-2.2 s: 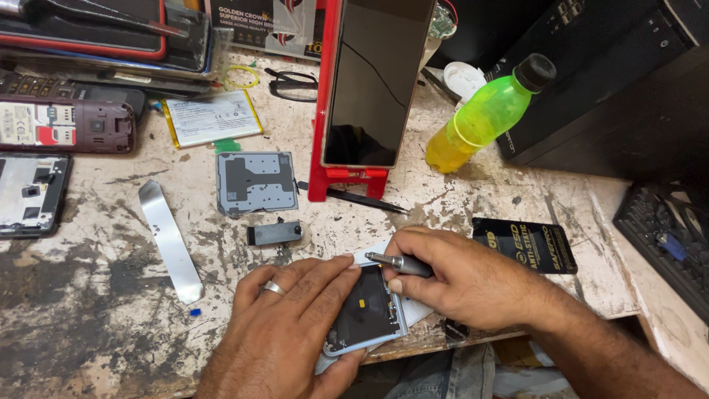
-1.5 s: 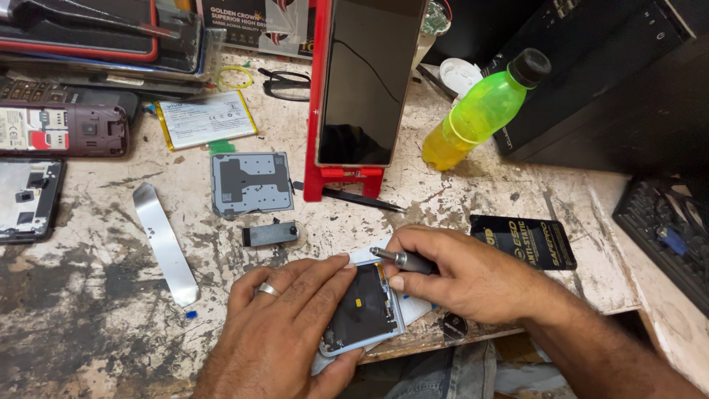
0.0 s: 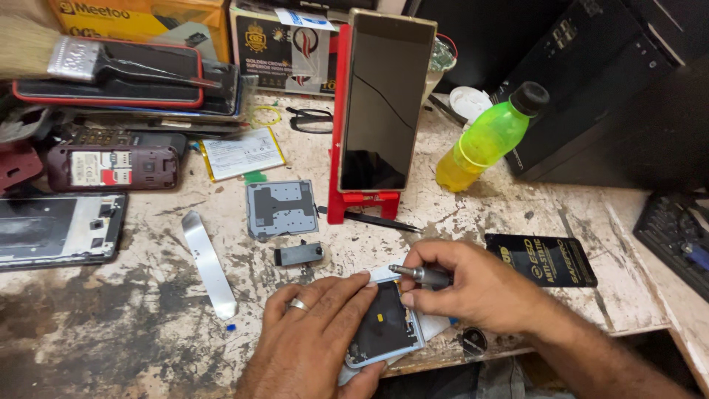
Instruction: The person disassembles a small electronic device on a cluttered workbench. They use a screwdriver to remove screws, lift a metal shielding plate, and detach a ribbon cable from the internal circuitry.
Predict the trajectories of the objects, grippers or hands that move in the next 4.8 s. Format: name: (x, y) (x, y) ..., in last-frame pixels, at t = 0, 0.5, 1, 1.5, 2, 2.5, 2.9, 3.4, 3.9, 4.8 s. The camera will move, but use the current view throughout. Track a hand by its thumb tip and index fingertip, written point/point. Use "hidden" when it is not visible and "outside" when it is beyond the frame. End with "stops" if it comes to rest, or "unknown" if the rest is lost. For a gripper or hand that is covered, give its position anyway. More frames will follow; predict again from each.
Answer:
silver precision screwdriver: (423, 275) (237, 178) (304, 154) (482, 288) (477, 293) (447, 299) stops
left hand: (375, 370)/(368, 287) (376, 363)/(366, 280) (373, 366)/(364, 281) (376, 366)/(358, 275) (378, 366)/(355, 275) (380, 365)/(356, 276) (382, 369)/(348, 268) (359, 326)/(350, 314) (358, 324)/(346, 311) (362, 328)/(356, 305)
right hand: (404, 300)/(409, 293) (249, 192)/(237, 176) (300, 172)/(294, 159) (456, 294)/(446, 281) (453, 294)/(441, 284) (422, 315)/(418, 300) (420, 318)/(416, 303) (424, 315)/(422, 297) (428, 321)/(421, 298) (427, 321)/(419, 302)

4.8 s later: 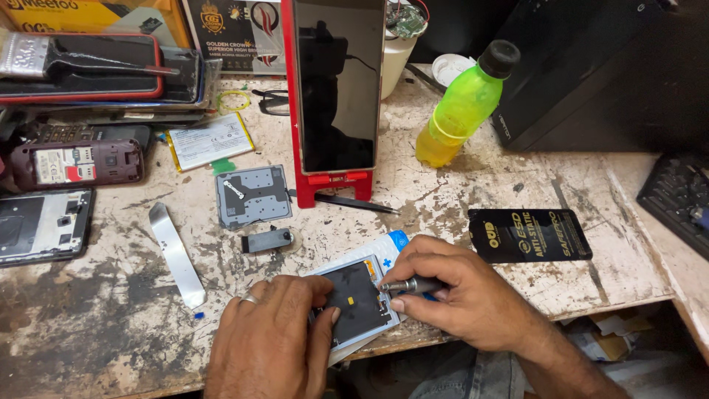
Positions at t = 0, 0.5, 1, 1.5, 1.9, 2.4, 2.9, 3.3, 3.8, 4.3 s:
silver precision screwdriver: (414, 286) (414, 287) (410, 291) (407, 288) (404, 288) (414, 294) (413, 302) (402, 295) (404, 294) (462, 269)
left hand: (329, 315)/(324, 293) (330, 317)/(323, 294) (327, 319)/(321, 296) (327, 317)/(322, 295) (328, 318)/(325, 295) (326, 317)/(323, 297) (327, 318)/(324, 295) (327, 321)/(326, 298) (329, 322)/(325, 296) (343, 343)/(338, 292)
right hand: (395, 306)/(389, 286) (398, 310)/(384, 290) (402, 311)/(383, 292) (387, 310)/(386, 292) (384, 308)/(391, 297) (399, 308)/(389, 294) (390, 322)/(390, 303) (385, 317)/(383, 295) (389, 314)/(389, 295) (462, 274)/(447, 261)

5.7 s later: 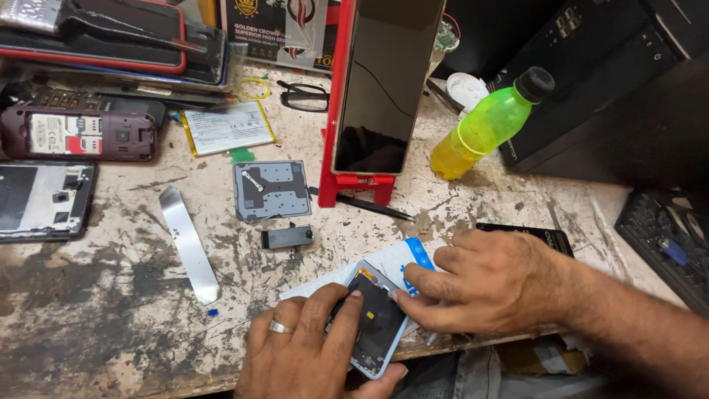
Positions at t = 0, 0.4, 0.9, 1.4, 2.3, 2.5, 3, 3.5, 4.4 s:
silver precision screwdriver: (435, 330) (446, 327) hidden hidden (401, 279) (398, 278) (399, 274) (378, 301) (399, 274)
right hand: (429, 314)/(405, 296) (428, 307)/(402, 296) (431, 315)/(405, 295) (426, 320)/(426, 297) (392, 293)/(382, 265) (389, 292)/(382, 265) (385, 288)/(382, 260) (392, 310)/(374, 273) (384, 288)/(387, 264)

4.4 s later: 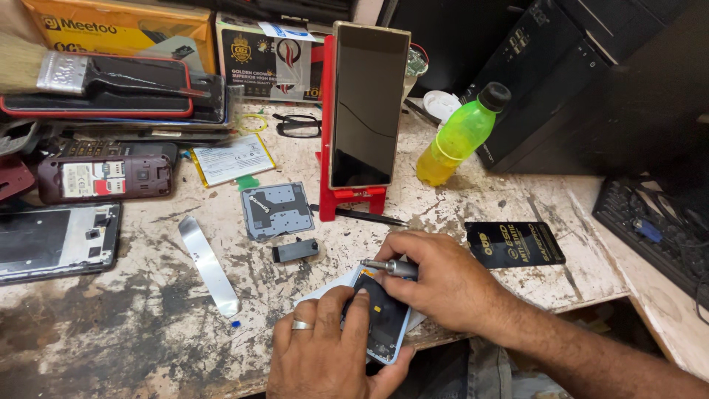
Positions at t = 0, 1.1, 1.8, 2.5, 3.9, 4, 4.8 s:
silver precision screwdriver: (395, 268) (444, 311) (408, 273) (487, 329) (461, 305) (464, 306) (430, 309)
opened light blue phone: (377, 314) (377, 314) (396, 301) (392, 298) (387, 298) (388, 299) (382, 301)
black shielding plate with yellow sticker: (378, 310) (379, 312) (398, 299) (392, 294) (388, 295) (389, 295) (382, 294)
white and blue HD+ packet: (377, 297) (377, 297) (375, 324) (384, 311) stops
left hand: (400, 358)/(362, 293) (418, 374)/(358, 304) (370, 352)/(355, 278) (399, 359)/(343, 266) (391, 358)/(342, 272) (391, 358)/(340, 271) (391, 364)/(339, 267)
right hand: (383, 281)/(384, 261) (420, 315)/(416, 285) (404, 290)/(385, 264) (492, 284)/(477, 328) (467, 254)/(453, 304) (473, 260)/(455, 307) (420, 311)/(413, 347)

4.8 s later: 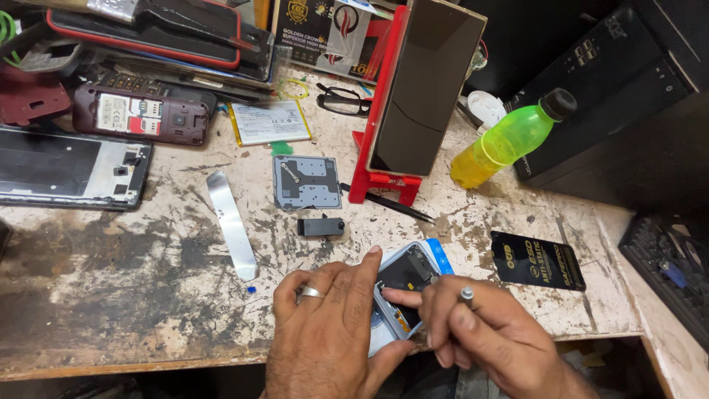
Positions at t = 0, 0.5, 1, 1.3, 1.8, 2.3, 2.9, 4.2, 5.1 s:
silver precision screwdriver: (464, 305) (471, 270) (489, 273) (510, 251) (486, 250) hidden hidden hidden (479, 249)
opened light blue phone: (407, 289) (409, 288) (409, 288) (412, 287) (412, 293) stops
black shielding plate with yellow sticker: (408, 283) (409, 283) (410, 286) (413, 284) (413, 290) stops
left hand: (404, 353)/(370, 247) (407, 349)/(369, 252) (406, 349)/(373, 250) (400, 344)/(367, 252) (390, 344)/(369, 255) (392, 345)/(375, 251) (392, 341)/(376, 251) (422, 338)/(400, 270) (420, 340)/(386, 257)
right hand: (455, 305)/(438, 339) (478, 222)/(464, 264) (504, 231)/(487, 266) (491, 251)/(475, 241) (478, 258)/(478, 239) (441, 297)/(436, 283) (440, 287)/(437, 278) (451, 302)/(438, 286) (451, 290)/(441, 272)

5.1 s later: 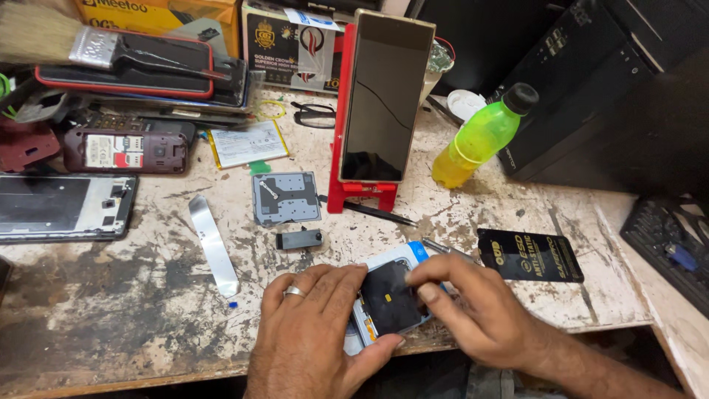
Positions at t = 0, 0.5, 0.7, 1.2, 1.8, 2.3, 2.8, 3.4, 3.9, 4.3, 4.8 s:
black shielding plate with yellow sticker: (389, 297) (387, 298) (387, 299) (391, 301) (387, 302) (386, 306) (386, 304) (388, 308) (395, 303) (405, 250) (262, 164)
left hand: (394, 345)/(357, 264) (378, 352)/(336, 254) (376, 353)/(338, 254) (379, 351)/(338, 256) (375, 353)/(335, 258) (376, 354)/(337, 259) (374, 356)/(338, 260) (376, 357)/(340, 265) (376, 354)/(338, 265) (372, 350)/(334, 263) (384, 345)/(341, 264)
right hand: (424, 293)/(412, 275) (396, 293)/(386, 251) (395, 293)/(386, 258) (375, 286)/(370, 256) (370, 288)/(372, 272) (371, 290)/(371, 272) (372, 298)/(364, 255) (377, 299)/(372, 260) (380, 290)/(382, 258) (419, 240)/(418, 223) (275, 184)/(281, 179)

